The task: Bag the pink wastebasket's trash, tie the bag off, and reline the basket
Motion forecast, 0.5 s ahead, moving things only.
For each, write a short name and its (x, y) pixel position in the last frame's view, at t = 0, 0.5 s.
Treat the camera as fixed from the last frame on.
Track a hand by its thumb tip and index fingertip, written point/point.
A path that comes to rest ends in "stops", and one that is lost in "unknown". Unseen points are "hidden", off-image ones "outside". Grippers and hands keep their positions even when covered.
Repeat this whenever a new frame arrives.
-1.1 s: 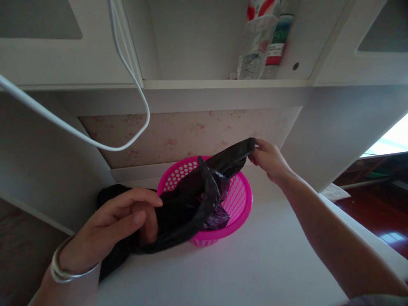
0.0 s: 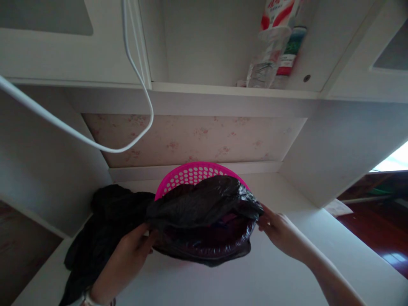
left hand: (158, 230)/(159, 238) (153, 202)/(153, 193)
right hand: (257, 214)/(250, 207) (256, 200)/(251, 196)

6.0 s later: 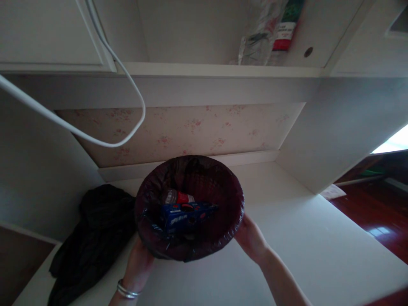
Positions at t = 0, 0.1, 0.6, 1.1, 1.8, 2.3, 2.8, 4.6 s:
black trash bag with rubbish: (189, 208) (189, 204) (186, 204) (184, 204) (187, 204) (185, 200) (183, 194) (178, 195)
left hand: (157, 233)/(154, 226) (150, 221)/(150, 216) (126, 210)/(123, 203) (122, 204)/(121, 192) (118, 220)/(115, 218) unknown
right hand: (236, 209)/(226, 207) (233, 199)/(225, 200) (245, 172)/(247, 180) (240, 168)/(242, 172) (255, 184)/(252, 182) (233, 162)/(228, 155) (234, 146)/(228, 136) (242, 197)/(235, 184)

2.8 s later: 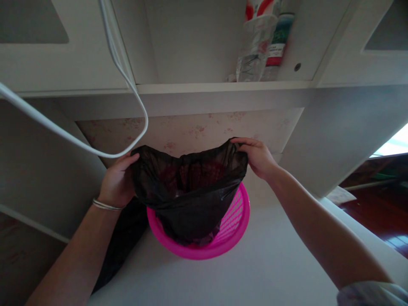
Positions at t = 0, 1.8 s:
right hand: (235, 150)/(230, 141) (244, 197)/(238, 185)

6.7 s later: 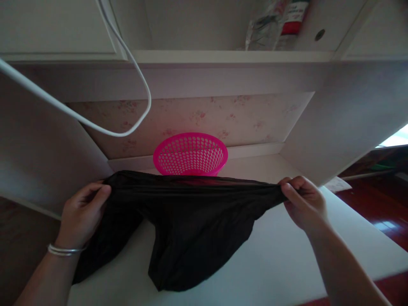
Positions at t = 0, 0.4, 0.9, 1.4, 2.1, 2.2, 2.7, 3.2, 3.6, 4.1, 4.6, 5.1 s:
black trash bag with rubbish: (194, 223) (192, 220) (193, 227) (195, 224) (195, 223) (194, 222) (190, 223) (192, 234) (186, 222) (198, 245) (193, 255) (198, 258)
left hand: (113, 186)/(108, 189) (89, 167)/(62, 169) (103, 174)/(99, 172) (108, 178)/(103, 178) (126, 185)/(128, 182) (122, 178)/(123, 176) (112, 202)/(106, 197) (100, 196)/(94, 193) (90, 168)/(93, 170) (142, 169)/(149, 165) (177, 188)/(183, 187) (192, 187)/(214, 187)
right hand: (281, 185)/(293, 196) (317, 171)/(344, 183) (294, 172)/(294, 166) (280, 173)/(278, 170) (265, 183)/(258, 173) (266, 173)/(262, 170) (222, 184)/(227, 163) (177, 203)/(182, 201) (250, 181)/(253, 180) (279, 182)/(266, 188) (218, 206)/(209, 178) (227, 192)/(211, 166)

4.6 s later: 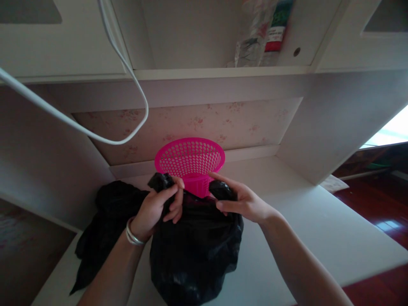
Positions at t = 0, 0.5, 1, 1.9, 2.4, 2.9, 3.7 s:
black trash bag with rubbish: (194, 247) (199, 250) (199, 263) (210, 252) (208, 253) (203, 260) (198, 249)
left hand: (179, 187)/(184, 186) (192, 186)/(213, 186) (206, 194)/(207, 190) (216, 250)/(219, 241) (199, 222)/(208, 213) (202, 214)/(207, 225) (171, 208)/(176, 210)
right hand: (216, 202)/(208, 178) (224, 189)/(209, 167) (211, 204)/(204, 182) (214, 200)/(212, 207) (216, 206)/(214, 204) (202, 232)/(200, 218) (224, 223)/(226, 235)

